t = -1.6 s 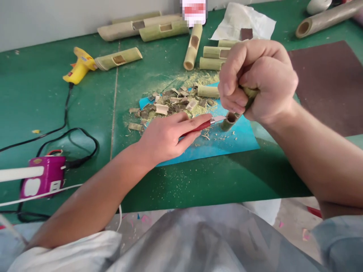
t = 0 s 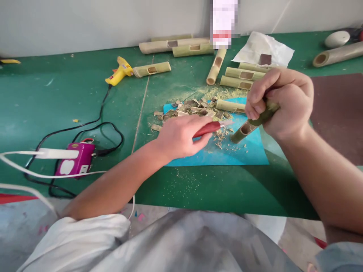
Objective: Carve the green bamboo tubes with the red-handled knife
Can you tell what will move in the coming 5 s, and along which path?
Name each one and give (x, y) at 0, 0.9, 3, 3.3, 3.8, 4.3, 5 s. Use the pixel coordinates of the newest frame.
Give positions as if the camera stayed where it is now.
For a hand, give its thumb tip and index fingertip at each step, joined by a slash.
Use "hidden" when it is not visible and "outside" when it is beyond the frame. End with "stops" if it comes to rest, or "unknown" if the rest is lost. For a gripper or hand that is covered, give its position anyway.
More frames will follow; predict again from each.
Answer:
red-handled knife: hidden (162, 123) (133, 118) stops
green bamboo tube with slot: (253, 123) (237, 119) (223, 135) stops
small brown sandpaper piece: (265, 60) (265, 60) (266, 55) (276, 23) (214, 105) (217, 121) (213, 121)
left hand: (208, 132)/(212, 122) (175, 139)/(176, 130) (208, 146)/(209, 134) (198, 136)/(201, 124) (196, 91)/(204, 104) (216, 108)/(215, 120) (229, 121)/(210, 120)
right hand: (261, 88)/(258, 101) (251, 101)/(253, 110) (255, 41)/(274, 55) (270, 33)/(288, 33) (227, 116)/(216, 91) (220, 129)/(213, 99) (214, 131)/(216, 135)

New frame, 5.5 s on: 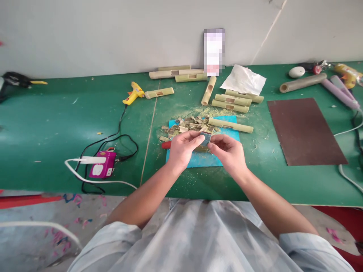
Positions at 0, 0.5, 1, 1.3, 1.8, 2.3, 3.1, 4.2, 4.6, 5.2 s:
small brown sandpaper piece: (205, 138) (209, 140) (210, 144) (211, 143) (209, 150) (209, 149) (213, 147) stops
left hand: (205, 136)/(202, 136) (208, 139)/(205, 140) (210, 140)/(204, 148) (210, 142)/(201, 152) (208, 141)/(197, 151) (209, 140)/(199, 151) (212, 145)/(204, 156) (218, 153)/(211, 147) (209, 150)/(207, 137) (211, 143)/(205, 152)
right hand: (207, 145)/(209, 144) (209, 143)/(211, 146) (209, 146)/(213, 150) (213, 144)/(217, 150) (210, 151)/(217, 156) (211, 150)/(217, 156) (215, 146)/(221, 154) (215, 149)/(218, 149) (222, 145)/(221, 148) (218, 149)/(219, 158)

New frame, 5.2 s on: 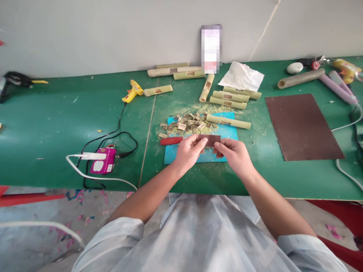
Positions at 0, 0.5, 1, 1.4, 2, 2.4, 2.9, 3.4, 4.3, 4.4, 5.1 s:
small brown sandpaper piece: (210, 141) (219, 140) (233, 109) (242, 90) stops
small brown sandpaper piece: hidden (203, 140) (186, 136) (188, 138) (187, 147) (184, 143) (183, 140) (185, 142) (188, 134) stops
left hand: (208, 138)/(202, 148) (204, 138)/(201, 146) (196, 135)/(190, 136) (195, 142)/(186, 142) (192, 150)/(191, 144) (184, 142)/(186, 143) (187, 141)/(188, 137) (192, 140)/(193, 137) (191, 134)/(191, 134) (190, 134)/(191, 134) (191, 135)/(188, 135)
right hand: (214, 144)/(216, 153) (222, 142)/(226, 150) unknown

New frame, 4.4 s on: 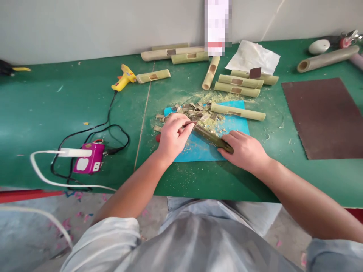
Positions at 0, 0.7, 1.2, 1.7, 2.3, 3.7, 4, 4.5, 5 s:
green bamboo tube with slot: (214, 139) (215, 140) (217, 142) (221, 146) (221, 146) (216, 140) stops
small brown sandpaper piece: (189, 125) (189, 125) (198, 130) (202, 133) (209, 138) (200, 124) hidden hidden hidden
left hand: (193, 125)/(193, 125) (193, 127)/(189, 127) (200, 135)/(198, 129) (202, 132)/(201, 127) (205, 141)/(208, 138) (201, 126)/(203, 124) (207, 136)/(208, 132) stops
right hand: (221, 147)/(224, 143) (220, 147)/(223, 138) (217, 147)/(219, 137) (204, 139)/(205, 133) (208, 141)/(214, 145) (221, 149)/(223, 148) (219, 151)/(223, 151) stops

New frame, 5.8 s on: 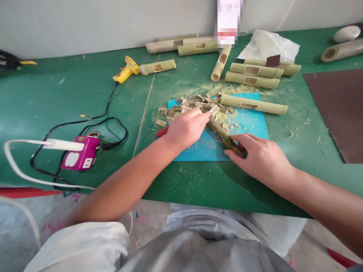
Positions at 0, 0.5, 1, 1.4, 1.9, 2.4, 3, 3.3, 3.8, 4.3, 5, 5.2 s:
right hand: (229, 151)/(234, 147) (230, 151)/(233, 147) (230, 151)/(233, 147) (229, 151)/(233, 147) (229, 150)/(233, 148) (230, 150)/(232, 147) (229, 150)/(235, 150) (230, 150)/(235, 149) (230, 150)/(236, 151) (230, 150)/(237, 153) stops

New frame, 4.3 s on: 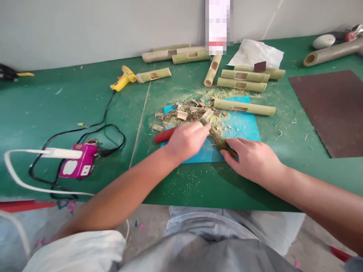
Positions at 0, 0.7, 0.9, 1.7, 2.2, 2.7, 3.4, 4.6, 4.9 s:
right hand: (225, 151)/(232, 153) (225, 151)/(233, 154) (224, 151)/(232, 153) (224, 152)/(232, 154) (223, 154)/(228, 152) (224, 154)/(228, 152) (224, 153)/(227, 150) (225, 151)/(227, 144) (225, 151)/(225, 140)

